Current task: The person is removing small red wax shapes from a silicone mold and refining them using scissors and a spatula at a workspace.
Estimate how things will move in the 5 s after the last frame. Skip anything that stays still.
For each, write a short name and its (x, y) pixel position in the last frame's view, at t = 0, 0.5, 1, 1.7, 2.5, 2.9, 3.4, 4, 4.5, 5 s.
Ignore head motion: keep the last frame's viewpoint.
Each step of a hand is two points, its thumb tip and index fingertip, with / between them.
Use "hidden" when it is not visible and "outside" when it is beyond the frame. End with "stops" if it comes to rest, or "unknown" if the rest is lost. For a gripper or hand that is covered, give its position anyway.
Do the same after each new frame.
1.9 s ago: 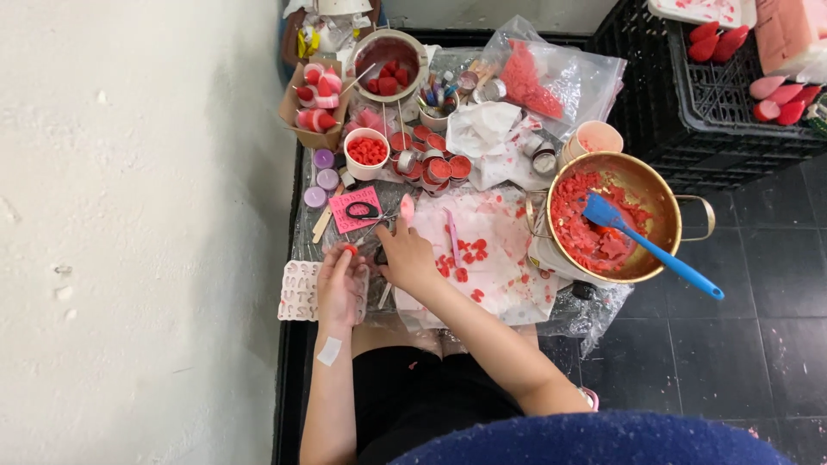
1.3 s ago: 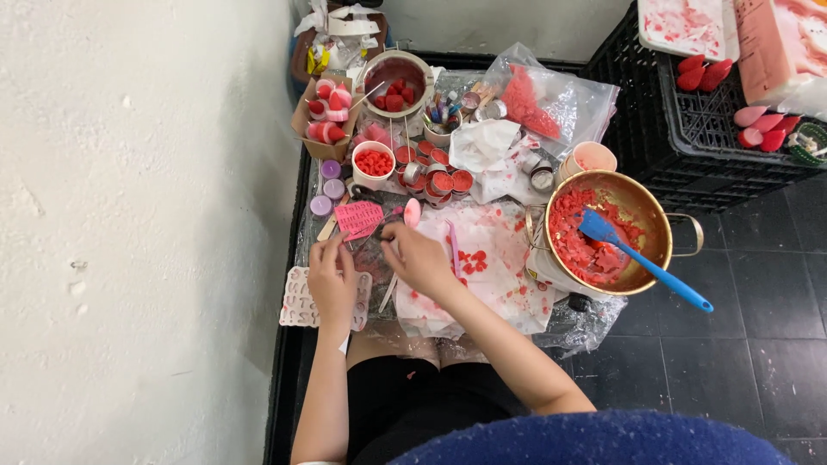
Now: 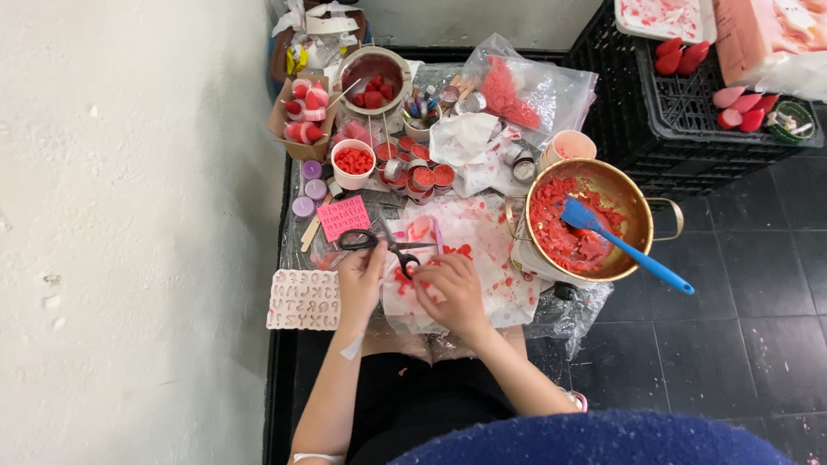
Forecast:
black-handled scissors: (389, 247) (456, 240) (450, 289) (450, 289) (452, 292) (454, 294) (474, 301) (478, 305) stops
small red wax letter: hidden hidden (436, 262) (448, 266) (450, 267) (451, 269) (453, 270) (457, 276) (458, 279) (460, 283)
left hand: (383, 247)/(387, 263) (419, 259)/(427, 245) (429, 262)/(432, 255) (438, 267)/(444, 259) (442, 269)/(445, 265) (442, 270)/(447, 265) (442, 271)/(452, 260) (447, 276)/(455, 267) (448, 278)/(456, 269) (450, 284)/(458, 275)
right hand: (414, 289)/(415, 283) (459, 263)/(464, 241) (459, 295)/(468, 269) (463, 295)/(462, 276) (465, 296)/(463, 277) (466, 299)/(465, 278) (465, 294)/(472, 283) stops

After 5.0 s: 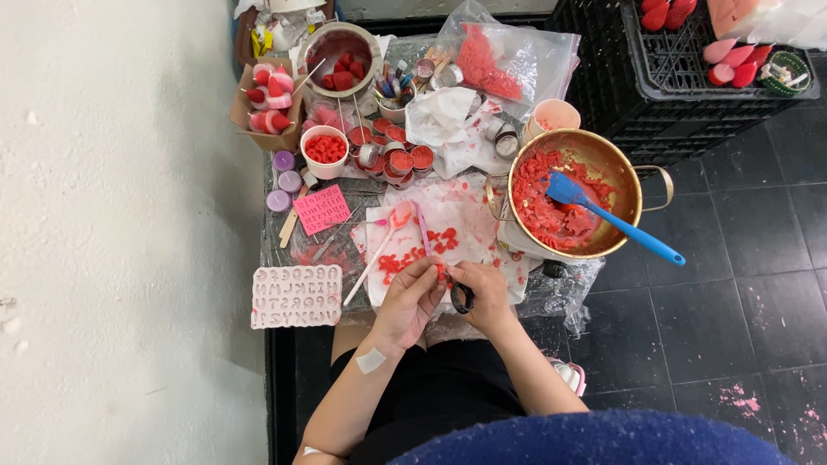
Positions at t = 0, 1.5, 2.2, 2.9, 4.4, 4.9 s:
black-handled scissors: (460, 293) (549, 210) (551, 194) (572, 194) (559, 200) (554, 201)
small red wax letter: (441, 270) (511, 191) (505, 179) (531, 182) (532, 184) (542, 186)
left hand: (430, 272)/(438, 262) (498, 195)/(505, 186) (502, 194)/(504, 176) (521, 189)/(525, 175) (525, 193)/(522, 167) (535, 197)/(533, 184)
right hand: (450, 285)/(450, 267) (531, 219)/(530, 205) (544, 208)/(543, 187) (561, 197)/(563, 186) (548, 199)/(553, 185) (552, 207)/(550, 180)

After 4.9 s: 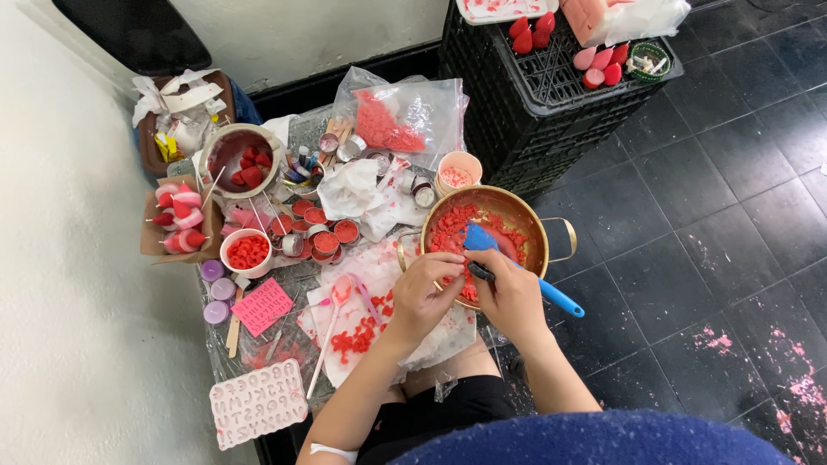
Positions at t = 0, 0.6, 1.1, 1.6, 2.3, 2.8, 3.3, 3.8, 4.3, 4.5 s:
black-handled scissors: (481, 270) (494, 257) (484, 270) (473, 271) (485, 250) (493, 248) (480, 262) (464, 282) (468, 288) (474, 294)
small red wax letter: (464, 264) (453, 246) (453, 251) (453, 260) hidden hidden hidden hidden hidden hidden
small red wax letter: hidden hidden hidden hidden hidden hidden (391, 261) (425, 270) (427, 274) (444, 279)
left hand: (461, 273)/(453, 267) (450, 260)/(448, 237) (454, 264)/(452, 244) (457, 269)/(451, 251) (252, 252)/(237, 245) (397, 293)/(395, 280) (392, 273)/(388, 250) (431, 281)/(419, 264) (438, 284)/(420, 266) (451, 290)/(445, 274)
right hand: (481, 275)/(471, 253) (482, 253)/(475, 236) (472, 272)/(472, 255) (476, 278)/(466, 261) (477, 251)/(477, 237) (482, 250)/(482, 237) (464, 259)/(461, 248) (446, 284)/(451, 270) (443, 288)/(452, 278) (452, 288)/(458, 277)

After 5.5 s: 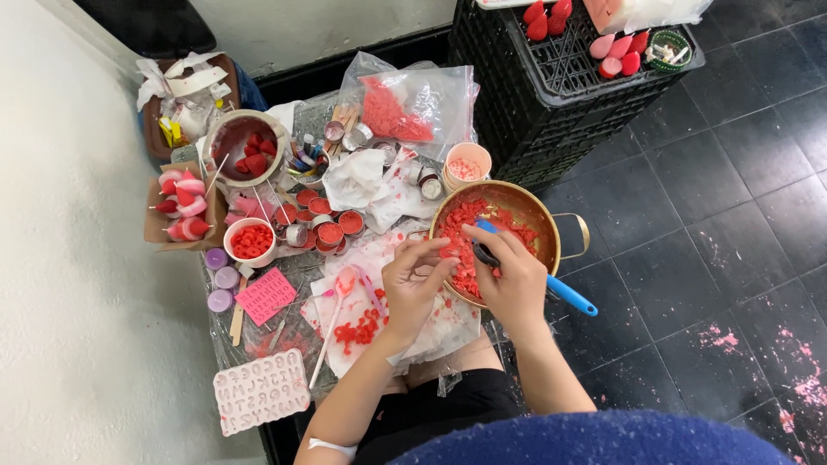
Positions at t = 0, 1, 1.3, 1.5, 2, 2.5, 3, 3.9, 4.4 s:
black-handled scissors: (486, 254) (507, 275) (510, 274) (512, 272) (515, 271) (516, 271) (514, 253) (506, 252) (502, 266)
small red wax letter: (448, 252) (457, 254) (459, 250) (459, 249) (463, 254) (464, 258) hidden hidden hidden
small red wax letter: hidden hidden hidden hidden hidden hidden hidden (387, 245) (414, 250)
left hand: (453, 260)/(446, 240) (451, 262)/(452, 245) (454, 262)/(453, 247) (455, 260)/(453, 245) (454, 260)/(462, 250) (453, 263)/(463, 249) (247, 247)/(237, 243) (388, 261)/(389, 251) (417, 262)/(410, 240)
right hand: (478, 253)/(470, 225) (474, 267)/(473, 261) (476, 269)/(472, 257) (478, 266)/(473, 255) (483, 264)/(477, 254) (484, 264)/(478, 254) (481, 250)/(477, 230) (480, 249)/(477, 224) (477, 261)/(467, 241)

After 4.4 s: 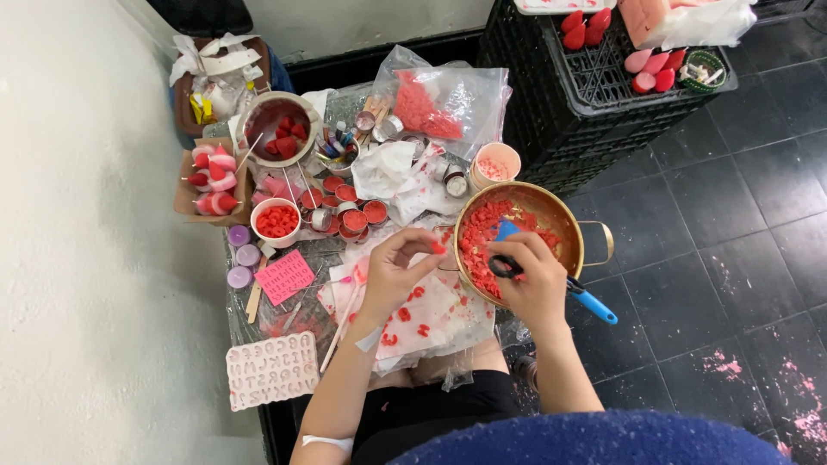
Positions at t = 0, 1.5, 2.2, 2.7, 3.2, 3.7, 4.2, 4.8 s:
black-handled scissors: (527, 271) (517, 272) (524, 273) (546, 265) (538, 264) (532, 263) (531, 264) (526, 280)
small red wax letter: (438, 248) (462, 250) (468, 253) (433, 236) hidden hidden hidden hidden
small red wax letter: hidden hidden hidden hidden hidden hidden (365, 273) (473, 263)
left hand: (440, 260)/(435, 238) (455, 257)/(458, 246) (459, 259)/(462, 247) (429, 242)/(427, 237) (269, 232)/(268, 233) (384, 279)/(380, 262) (380, 267)/(376, 261) (466, 274)/(470, 252)
right hand: (502, 264)/(495, 243) (478, 268)/(475, 254) (490, 266)/(483, 254) (515, 252)/(512, 237) (517, 254)/(497, 224) (512, 254)/(498, 221) (507, 252)/(501, 228) (484, 274)/(493, 270)

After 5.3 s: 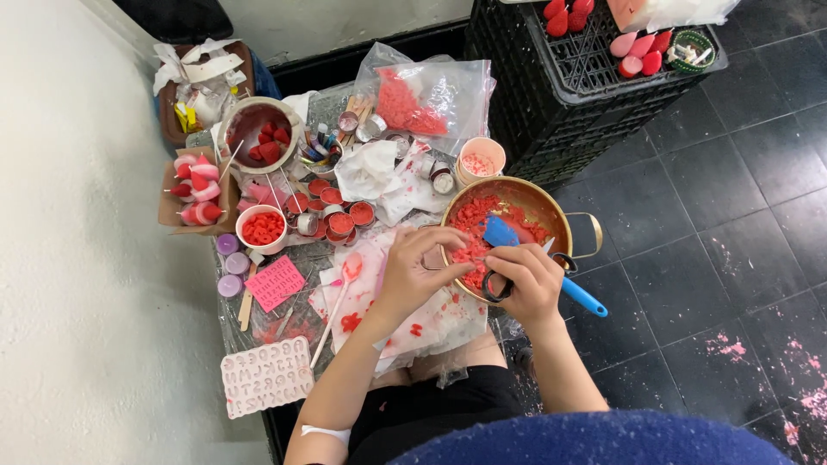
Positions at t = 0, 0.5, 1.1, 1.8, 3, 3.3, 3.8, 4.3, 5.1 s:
small red wax letter: hidden hidden hidden hidden (396, 256) (378, 262) hidden hidden hidden
left hand: (471, 268)/(462, 248) (471, 258)/(460, 243) (300, 237)/(285, 228) (394, 293)/(398, 281) (392, 262)/(387, 258) (370, 267)/(376, 273) (251, 235)/(248, 229) (356, 279)/(353, 270) (275, 241)/(269, 234)
right hand: (489, 264)/(492, 259) (498, 254)/(502, 248) (494, 254)/(498, 248) (491, 254)/(491, 249) (491, 259)/(487, 248) (488, 258)/(484, 248) stops

